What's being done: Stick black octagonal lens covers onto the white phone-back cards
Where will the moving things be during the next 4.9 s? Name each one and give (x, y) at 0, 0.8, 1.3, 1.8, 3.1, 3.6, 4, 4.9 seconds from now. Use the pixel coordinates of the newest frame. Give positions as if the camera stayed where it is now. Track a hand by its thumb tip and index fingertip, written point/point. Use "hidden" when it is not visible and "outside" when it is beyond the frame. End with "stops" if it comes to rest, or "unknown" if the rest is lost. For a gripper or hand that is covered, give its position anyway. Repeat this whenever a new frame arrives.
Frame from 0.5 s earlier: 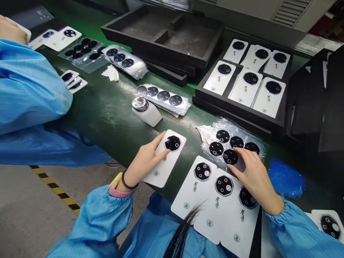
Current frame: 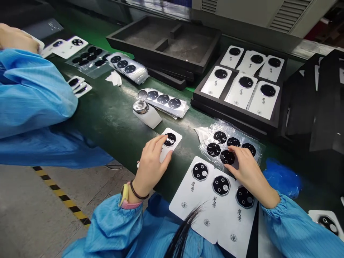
black octagonal lens cover: (227, 157) (229, 158) (215, 182) (205, 171) (200, 171) stops
left hand: (169, 149)/(170, 136) (192, 174)/(198, 166) (203, 181)/(201, 188) (192, 180)/(194, 181) (186, 187)/(192, 179) (185, 187)/(193, 178) (187, 187)/(192, 180) (187, 186)/(191, 182)
right hand: (225, 161)/(223, 149) (229, 165)/(224, 147) (219, 191)/(210, 169) (202, 166)/(205, 166) (200, 163)/(198, 167) stops

